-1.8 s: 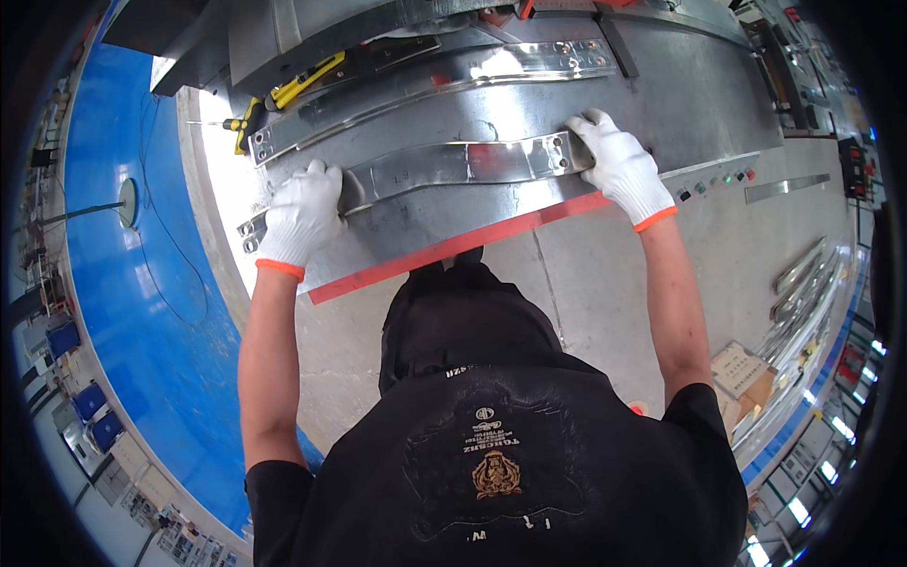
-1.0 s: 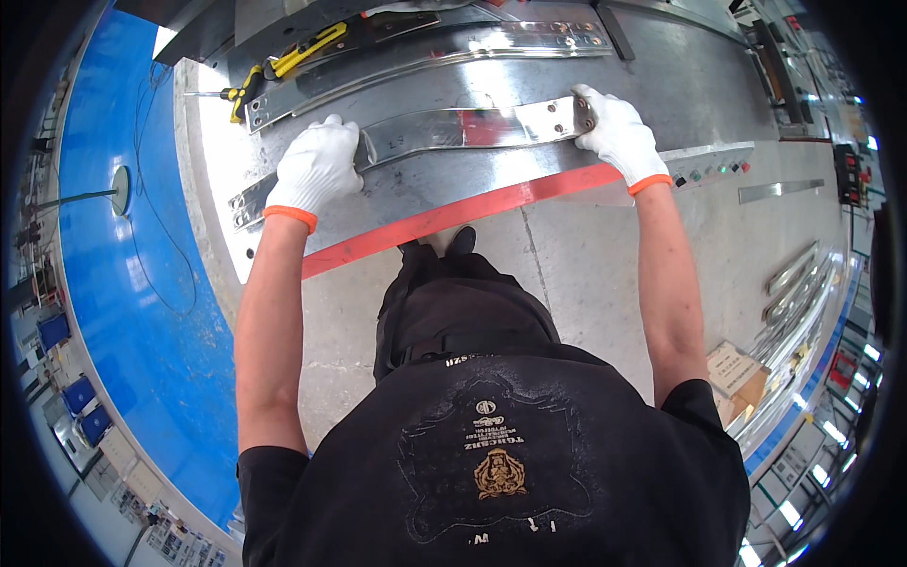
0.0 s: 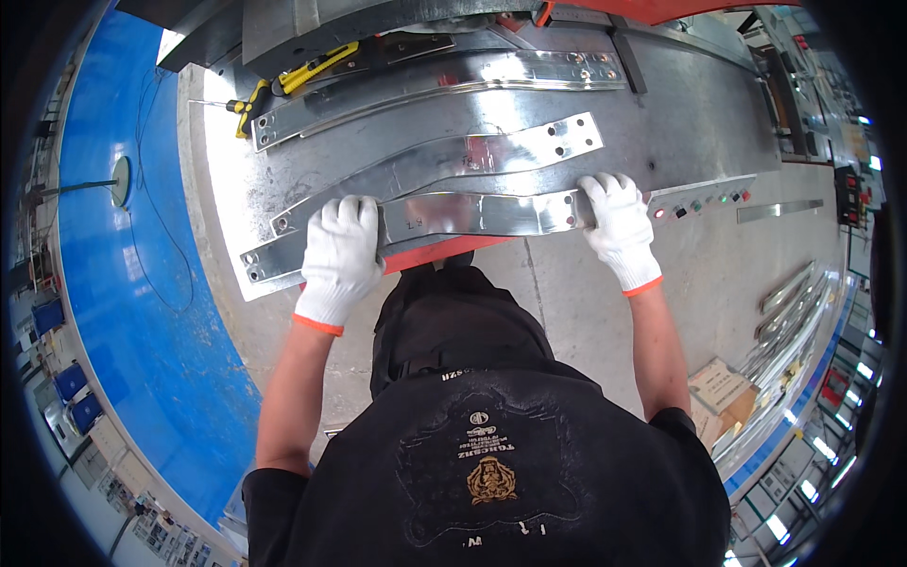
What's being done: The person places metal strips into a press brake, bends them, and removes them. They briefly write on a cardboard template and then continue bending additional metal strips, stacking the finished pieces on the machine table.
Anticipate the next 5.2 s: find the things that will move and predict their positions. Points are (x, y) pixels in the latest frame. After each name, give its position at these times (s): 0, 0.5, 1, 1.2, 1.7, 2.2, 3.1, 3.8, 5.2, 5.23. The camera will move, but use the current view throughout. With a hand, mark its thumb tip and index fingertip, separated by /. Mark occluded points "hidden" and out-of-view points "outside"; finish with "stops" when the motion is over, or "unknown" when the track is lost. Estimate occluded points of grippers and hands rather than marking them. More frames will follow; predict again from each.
shorter bent metal strip with holes: (437, 159) (437, 159) (437, 159) (437, 153) (440, 179) (444, 180) (468, 198) (469, 196) (452, 193) (453, 193)
left hand: (371, 250)/(366, 199) (382, 261)/(366, 213) (309, 222)/(259, 198) (307, 194)/(269, 191) (295, 199)/(274, 202) (333, 259)/(298, 188) (319, 279)/(305, 232) (324, 272)/(316, 225) (431, 226)/(421, 175) (431, 226)/(421, 176)
right hand: (588, 213)/(583, 179) (596, 196)/(583, 156) (612, 148)/(624, 129) (584, 130)/(592, 117) (603, 170)/(602, 156) (590, 199)/(578, 145) (596, 182)/(601, 167) (597, 180)/(603, 166) (603, 174)/(609, 160) (602, 174)/(609, 160)

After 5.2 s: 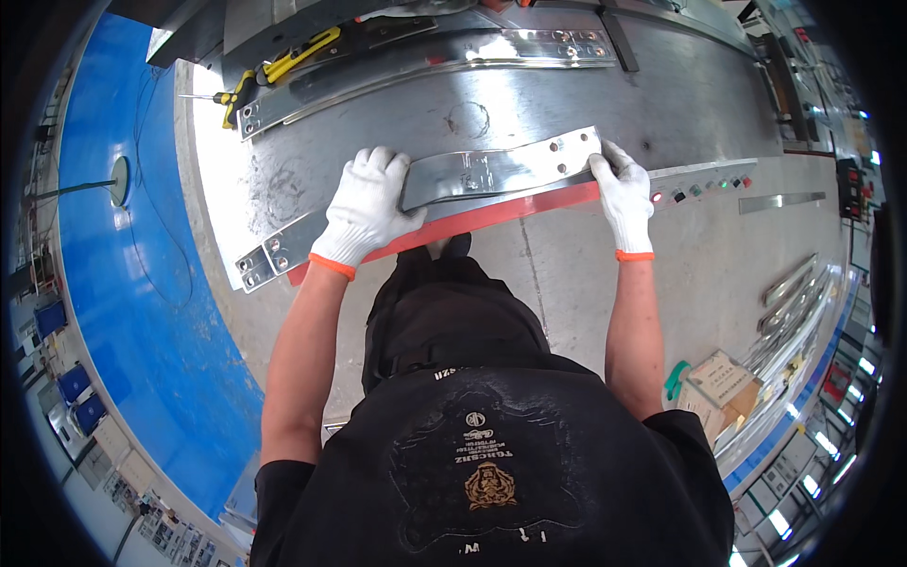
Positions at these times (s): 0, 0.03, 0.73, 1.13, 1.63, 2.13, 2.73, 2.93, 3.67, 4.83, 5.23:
shorter bent metal strip with holes: (437, 176) (437, 175) (426, 175) (416, 152) (422, 172) (432, 179) (437, 183) (437, 185) (444, 184) (446, 180) (474, 172)
left hand: (416, 210)/(405, 159) (416, 209)/(405, 159) (353, 229)/(347, 183) (353, 196)/(343, 146) (357, 223)/(345, 178) (357, 227)/(348, 187) (409, 216)/(390, 170) (408, 219)/(391, 171) (406, 219)/(390, 171) (410, 215)/(396, 166) (395, 210)/(385, 158)

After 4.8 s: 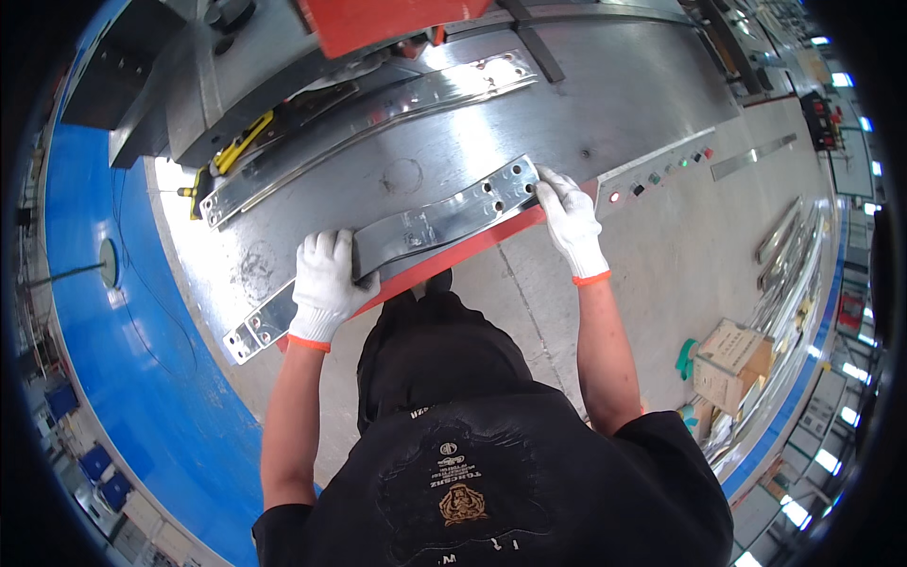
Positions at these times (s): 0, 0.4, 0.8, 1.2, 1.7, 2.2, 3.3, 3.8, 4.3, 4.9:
shorter bent metal strip with holes: (397, 235) (422, 222) (421, 202) hidden hidden hidden hidden hidden hidden hidden
left hand: (371, 274)/(348, 233) (358, 272)/(338, 227) (361, 254)/(349, 194) (465, 200)/(468, 154) (475, 337)/(499, 303) (315, 505)/(319, 493) (418, 536)/(420, 528) (436, 561)/(439, 553) outside/(440, 564) outside
right hand: (539, 186)/(538, 168) (537, 192)/(540, 171) (506, 359)/(513, 352) (368, 437)/(362, 434) (311, 429)/(308, 422) (290, 501)/(291, 482) outside/(337, 566) outside stops

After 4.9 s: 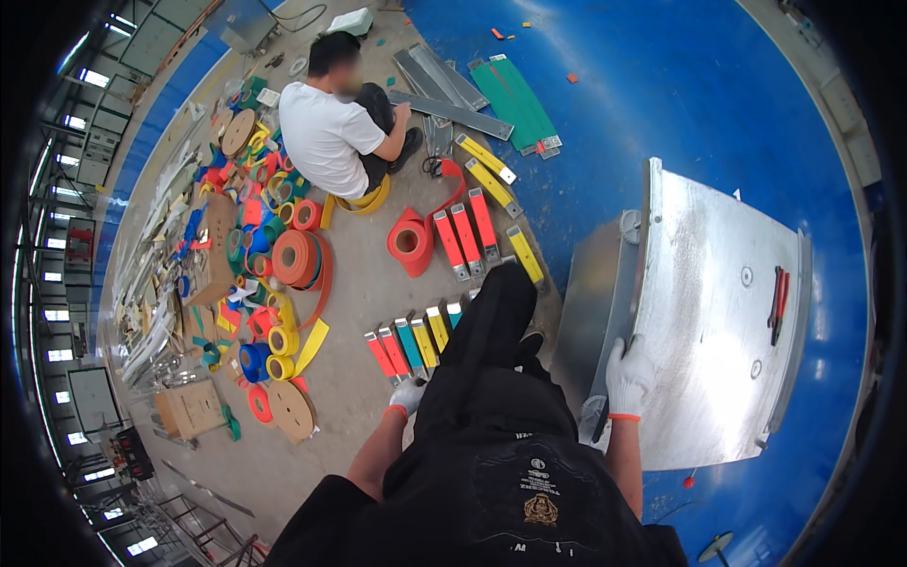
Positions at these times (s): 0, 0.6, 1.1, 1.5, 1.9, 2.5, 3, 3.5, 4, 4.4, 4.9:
left hand: (433, 383)/(425, 386) (485, 219)/(471, 225) (499, 135)/(490, 149) (524, 114)/(514, 128) (574, 104)/(561, 115) (657, 105)/(641, 107) (765, 141)/(757, 138) (810, 249)/(806, 242) (806, 406)/(806, 401) unknown
right hand: (621, 339)/(633, 343) (634, 264)/(642, 280) (641, 242)/(649, 260) (659, 188)/(665, 205) (709, 184)/(711, 199) (756, 179)/(752, 189) (809, 230)/(801, 240) (812, 317)/(801, 321) (754, 383)/(746, 376) (726, 427)/(726, 415) (656, 531)/(654, 521)

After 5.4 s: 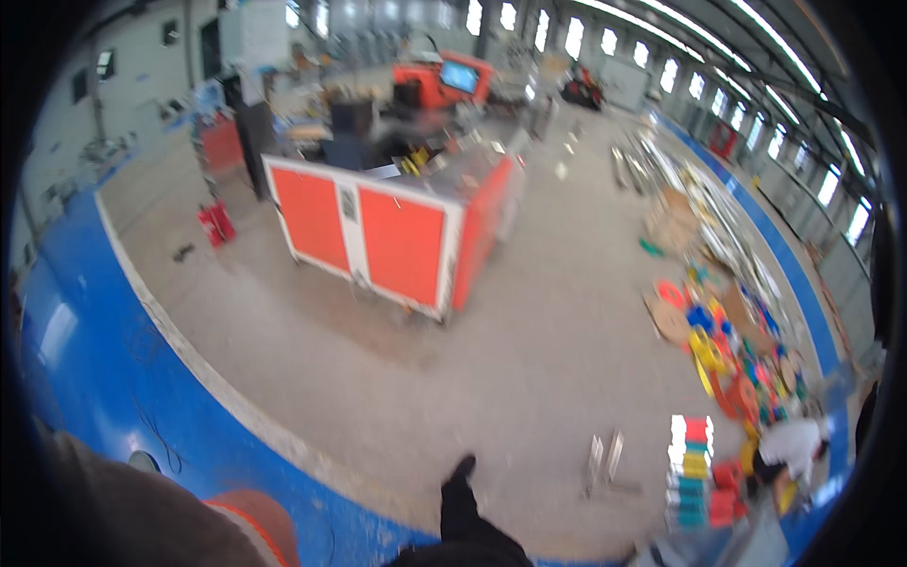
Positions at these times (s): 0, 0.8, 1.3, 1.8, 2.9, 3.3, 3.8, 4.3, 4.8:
long bent metal strip with holes: hidden (466, 178) (466, 178) (466, 178) (466, 175) (467, 162) stops
right hand: (522, 555)/(527, 556) (507, 327)/(510, 331) (505, 273)/(508, 277) (501, 228)/(500, 233) (483, 160)/(476, 159) (488, 150)/(480, 150) (481, 146)/(468, 143) (460, 146)/(452, 145) (465, 153)/(452, 150)

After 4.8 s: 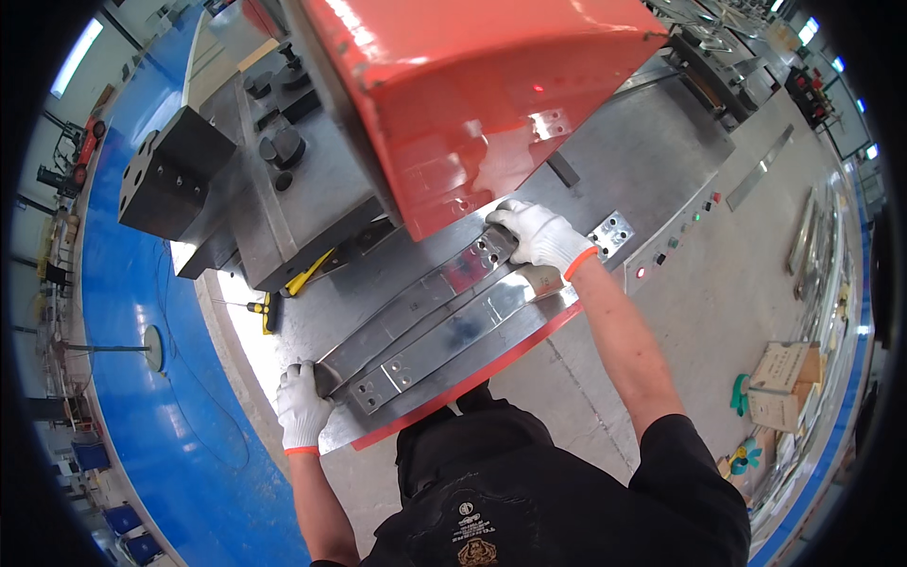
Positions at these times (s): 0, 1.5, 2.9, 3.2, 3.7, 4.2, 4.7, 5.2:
shiny punched metal strip marked L2: (411, 306) (395, 333) (180, 350) (162, 302) (113, 175) (242, 51) (270, 51) (285, 50)
shiny punched metal strip: (418, 316) (397, 301) (397, 301) (397, 301) hidden hidden hidden hidden
left hand: (324, 399)/(308, 366) (320, 410)/(300, 382) (172, 390)/(160, 375) (139, 324)/(131, 310) (119, 154)/(112, 133) (238, 49)/(247, 36) (270, 48)/(283, 37) (250, 80)/(257, 63)
right hand: (517, 256)/(493, 223) (527, 269)/(502, 227) (186, 332)/(196, 302) (179, 289)/(191, 268) (127, 230)/(146, 205) (258, 70)/(274, 82) (266, 83)/(281, 98) (310, 98)/(351, 111)

